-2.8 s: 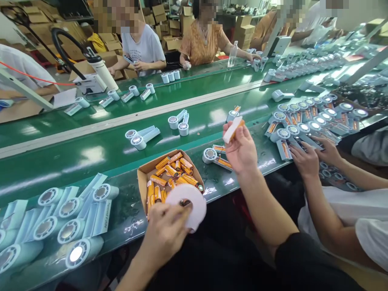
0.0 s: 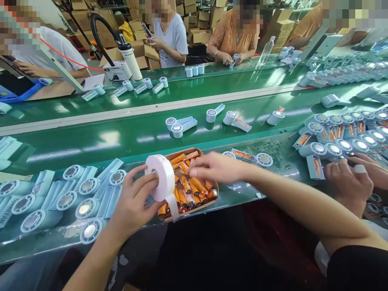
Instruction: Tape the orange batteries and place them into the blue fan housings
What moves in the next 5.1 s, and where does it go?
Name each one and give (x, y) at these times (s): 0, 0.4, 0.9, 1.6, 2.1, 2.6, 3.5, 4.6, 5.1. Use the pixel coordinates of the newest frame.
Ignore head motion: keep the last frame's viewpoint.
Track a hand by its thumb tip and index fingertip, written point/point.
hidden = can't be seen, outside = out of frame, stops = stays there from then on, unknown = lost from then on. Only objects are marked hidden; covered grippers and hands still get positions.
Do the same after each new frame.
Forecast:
white tape roll: (159, 178) (123, 179) (146, 183) (167, 185) (176, 185) (181, 181) (201, 184) (173, 178) (173, 178)
orange battery: hidden hidden (191, 156) (197, 141) (216, 171) (209, 177) (231, 160) (294, 171) (297, 170)
blue fan housing: (215, 112) (215, 112) (215, 112) (215, 112) (215, 112) (215, 112) (215, 112) (215, 112) (257, 98)
blue fan housing: (178, 121) (178, 121) (178, 121) (178, 121) (178, 121) (178, 121) (178, 121) (243, 136) (242, 137)
blue fan housing: (183, 127) (183, 127) (183, 127) (183, 127) (183, 127) (183, 127) (183, 127) (244, 146) (241, 153)
left hand: (163, 193)/(166, 182) (139, 195)/(137, 185) (146, 200)/(149, 189) (164, 203)/(170, 189) (169, 198)/(182, 190) (172, 192)/(185, 187) (213, 194)/(211, 185) (224, 150)/(237, 144) (258, 110)/(247, 107)
right hand: (186, 174)/(191, 179) (179, 215)/(181, 206) (192, 160)/(188, 159) (198, 134)/(185, 144) (211, 180)/(197, 164) (205, 192)/(214, 188) (238, 149)/(235, 148) (289, 167)/(289, 161) (286, 153)/(291, 144)

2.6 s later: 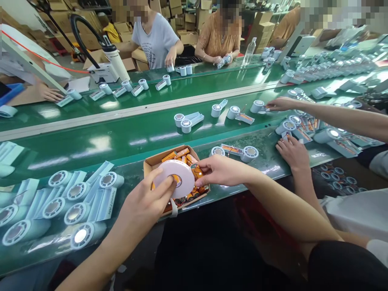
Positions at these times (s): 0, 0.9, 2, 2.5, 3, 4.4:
white tape roll: (173, 179) (193, 180) (165, 176) stops
orange battery: (198, 171) (216, 155) (277, 162) (278, 162) (283, 158) hidden
blue fan housing: (219, 107) (219, 107) (219, 107) (255, 88) (210, 112) (196, 126)
blue fan housing: (186, 117) (186, 117) (233, 130) (231, 136) stops
blue fan housing: (192, 123) (192, 123) (235, 140) (229, 149) stops
left hand: (163, 189)/(176, 183) (203, 188)/(201, 179) (214, 147)/(226, 140) (244, 107)/(234, 105) (194, 127)/(192, 129) (202, 125)/(204, 125)
right hand: (195, 186)/(203, 181) (223, 143)/(222, 142) (273, 158)/(274, 153) (270, 145)/(273, 137) (279, 124)/(275, 119) (201, 132)/(204, 132)

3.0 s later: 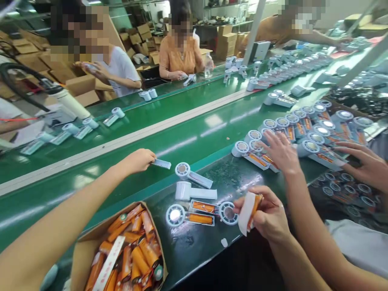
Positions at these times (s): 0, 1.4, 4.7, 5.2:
white tape roll: (109, 264) (109, 264) outside outside
orange battery: (253, 210) hidden (131, 207) (131, 207)
blue fan housing: (155, 162) (141, 182) (107, 218) (107, 218)
left hand: (155, 168)/(154, 170) (167, 160)/(171, 158) outside unknown
right hand: (232, 176)/(232, 160) (164, 172)/(170, 168) outside outside

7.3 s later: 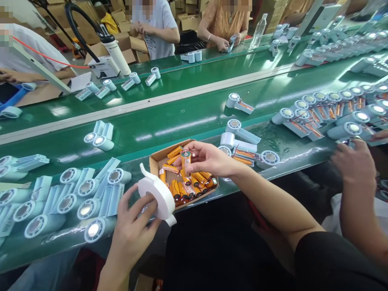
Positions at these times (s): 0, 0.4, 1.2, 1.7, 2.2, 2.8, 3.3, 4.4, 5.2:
white tape roll: (156, 197) (178, 200) (192, 187) (191, 190) (218, 203) (216, 208) (183, 183) stops
orange battery: (186, 163) (208, 173) (218, 169) (256, 158) (252, 165) (242, 170) (289, 161) (249, 123) (220, 119)
blue fan housing: (241, 131) (241, 131) (241, 131) (241, 131) (241, 131) (241, 131) (241, 131) (210, 122) (214, 120)
left hand: (155, 206)/(159, 206) (171, 208)/(182, 203) (180, 202)/(200, 193) (196, 199)/(205, 195) (214, 213)/(220, 205) (221, 222)/(223, 218) (184, 174)/(190, 169) (205, 126)/(205, 128) (215, 114)/(216, 114)
right hand: (184, 171)/(182, 156) (200, 193)/(201, 169) (212, 177)/(211, 159) (255, 157)/(259, 147) (249, 169)/(262, 154) (247, 168)/(254, 160) (286, 159)/(294, 173) (249, 124)/(252, 120) (221, 120)/(218, 119)

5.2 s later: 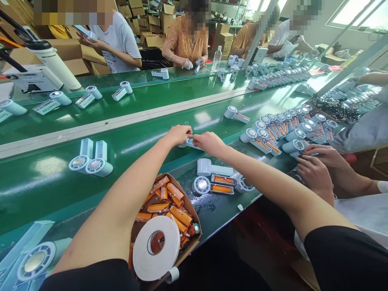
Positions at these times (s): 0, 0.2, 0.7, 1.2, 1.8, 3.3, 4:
white tape roll: (156, 246) (156, 246) (156, 246) (156, 246) (156, 246) (110, 260) (169, 259)
orange battery: (195, 141) (197, 141) (202, 141) (206, 141) (180, 129) (184, 132) (184, 132)
orange battery: hidden hidden hidden hidden hidden (146, 202) (185, 233)
blue fan housing: (189, 142) (188, 142) (193, 139) (199, 140) (178, 137) (187, 139) (187, 139)
left hand: (189, 136)/(191, 136) (193, 136)/(191, 135) (198, 135)/(195, 132) (201, 135)/(197, 131) (177, 136)/(175, 126) (102, 287)/(110, 280) (147, 280)/(165, 273)
right hand: (196, 143)/(193, 141) (194, 144)/(193, 143) (195, 144)/(194, 143) (202, 140)/(205, 140) (207, 156)/(208, 159) (148, 212)/(138, 202) (186, 246)/(185, 249)

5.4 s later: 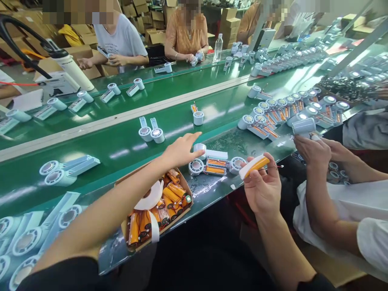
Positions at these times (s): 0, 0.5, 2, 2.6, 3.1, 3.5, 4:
white tape roll: (147, 194) (147, 194) hidden (147, 195) (123, 201) (55, 220) (99, 216)
orange battery: (257, 167) (255, 152) hidden hidden (205, 124) stops
blue fan housing: (209, 153) (194, 128) (203, 125) (204, 120) (200, 125) stops
left hand: (200, 153)/(198, 139) (188, 134)/(194, 132) (205, 121)/(204, 121) (158, 191)/(157, 189) (120, 223)/(124, 208) (91, 226)/(81, 210) (109, 234)/(108, 221)
right hand: (251, 170)/(262, 156) (251, 157)/(260, 146) (207, 132)/(203, 127) (200, 118)/(206, 121) (171, 220)/(168, 203) (142, 243)/(146, 237) (150, 174)/(146, 172)

